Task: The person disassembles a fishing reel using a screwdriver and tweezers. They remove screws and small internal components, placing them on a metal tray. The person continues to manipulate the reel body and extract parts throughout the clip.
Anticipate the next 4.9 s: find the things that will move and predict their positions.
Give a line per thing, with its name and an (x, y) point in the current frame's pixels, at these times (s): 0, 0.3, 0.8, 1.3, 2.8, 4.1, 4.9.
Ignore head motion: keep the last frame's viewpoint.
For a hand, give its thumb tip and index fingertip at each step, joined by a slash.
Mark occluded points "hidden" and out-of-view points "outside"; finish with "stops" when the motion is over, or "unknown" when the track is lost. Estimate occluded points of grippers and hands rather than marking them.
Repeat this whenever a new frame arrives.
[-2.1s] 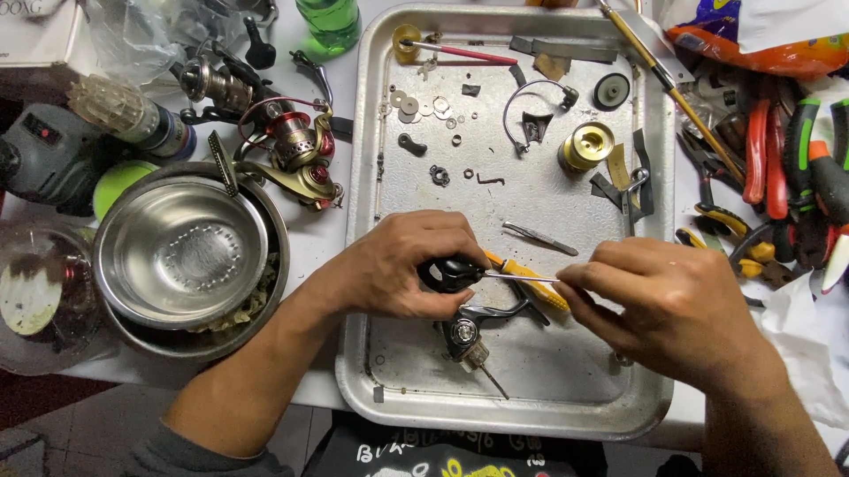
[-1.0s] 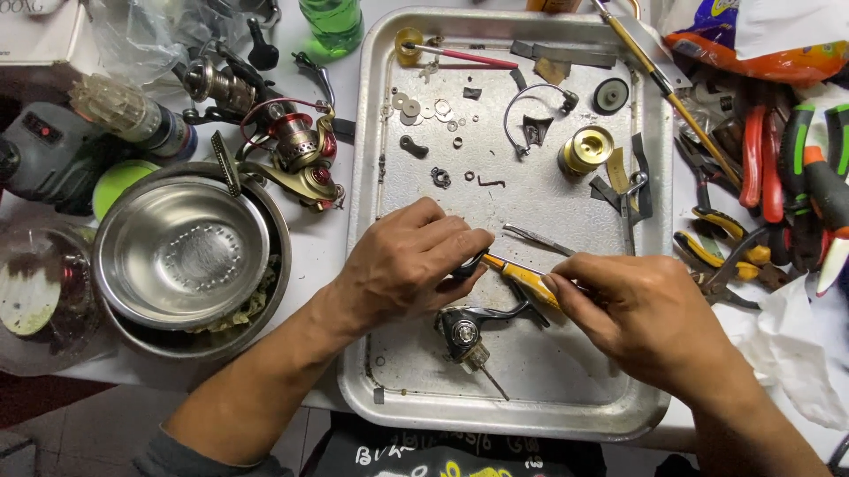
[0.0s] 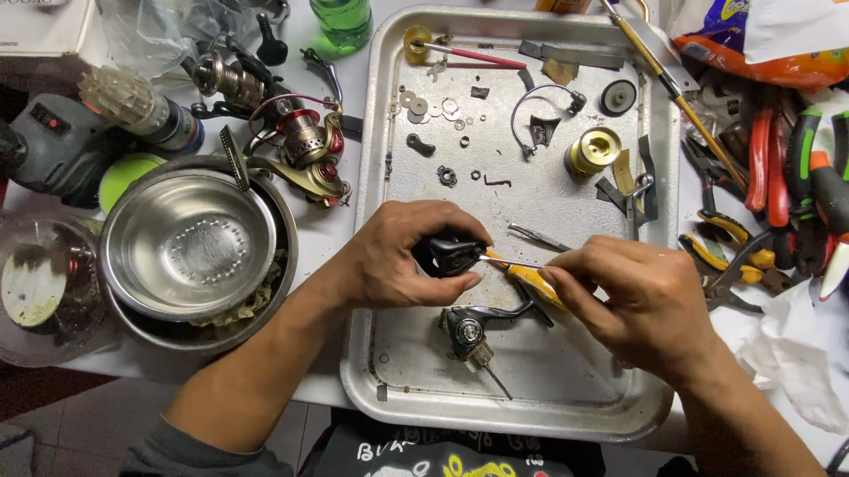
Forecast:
black fishing reel rotor: (450, 254) (457, 253) (451, 259) (457, 268) (463, 283) (457, 263) (461, 260)
thin metal-shaft screwdriver: (541, 268) (548, 267) (540, 272) (547, 277) (537, 295) (542, 278) (536, 273)
left hand: (475, 283)/(485, 244) (483, 273)/(486, 239) (478, 281)/(485, 246) (479, 284)/(491, 257) (484, 308)/(504, 281) (484, 294)/(494, 257) (494, 297)/(506, 249)
right hand: (547, 273)/(551, 279) (554, 267)/(577, 284) (547, 278)/(556, 286) (545, 279)/(571, 290) (541, 303)/(563, 312) (542, 274)/(566, 289) (543, 271)/(546, 272)

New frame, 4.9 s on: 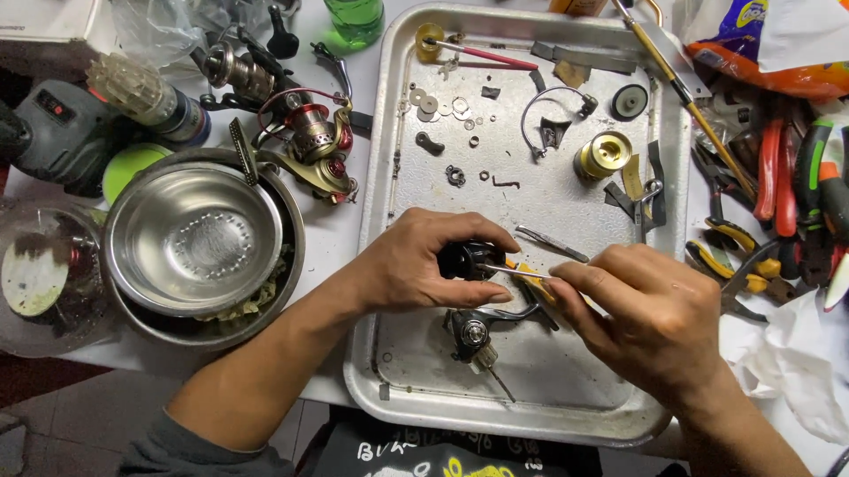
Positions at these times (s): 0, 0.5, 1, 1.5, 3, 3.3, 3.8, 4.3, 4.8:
thin metal-shaft screwdriver: (545, 277) (549, 278) (549, 283) (549, 281) (527, 280) (535, 281) (532, 284) (543, 269) (533, 274)
left hand: (502, 299)/(515, 252) (500, 293)/(510, 251) (500, 296)/(514, 260) (500, 301)/(515, 267) (496, 281)/(505, 250) (503, 284)/(505, 239) (501, 285)/(506, 243) (489, 287)/(488, 240) (491, 295)/(491, 263)
right hand: (552, 275)/(555, 276) (552, 278)/(561, 276) (553, 284)/(561, 285) (553, 282)/(562, 284) (534, 288)/(538, 298) (542, 288)/(550, 309) (535, 292)/(548, 319) (551, 272)/(554, 286) (543, 280)/(550, 289)

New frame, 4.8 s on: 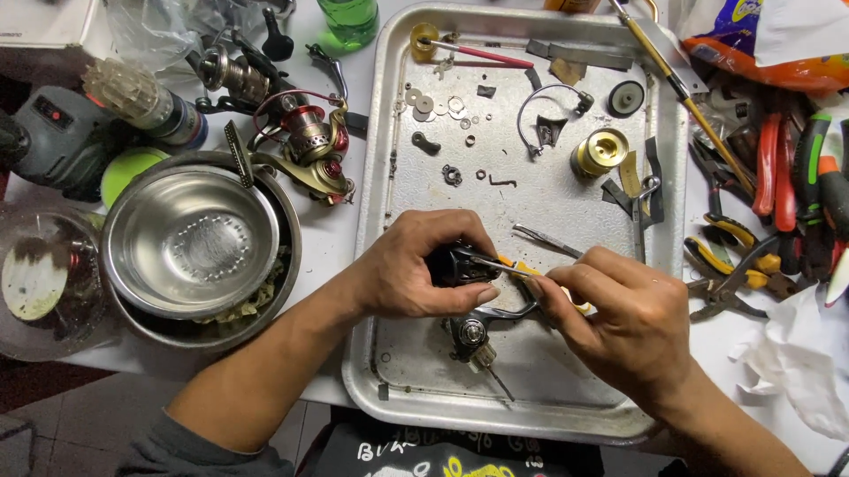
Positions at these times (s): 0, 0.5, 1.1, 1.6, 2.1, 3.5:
black fishing reel rotor: (459, 265) (457, 262) (458, 245) (464, 259) (467, 272) (458, 249)
thin metal-shaft screwdriver: (529, 273) (533, 274) (556, 268) (553, 274) (547, 290) (551, 270)
left hand: (487, 294)/(487, 262) (488, 288)/(487, 262) (494, 283)/(483, 231) (496, 277)/(484, 247) (490, 278)/(485, 255) (490, 275)/(486, 239)
right hand: (539, 278)/(547, 287) (541, 276)/(548, 288) (564, 273)/(567, 273) (554, 270)/(571, 284) (540, 288)/(569, 303) (556, 274)/(563, 277)

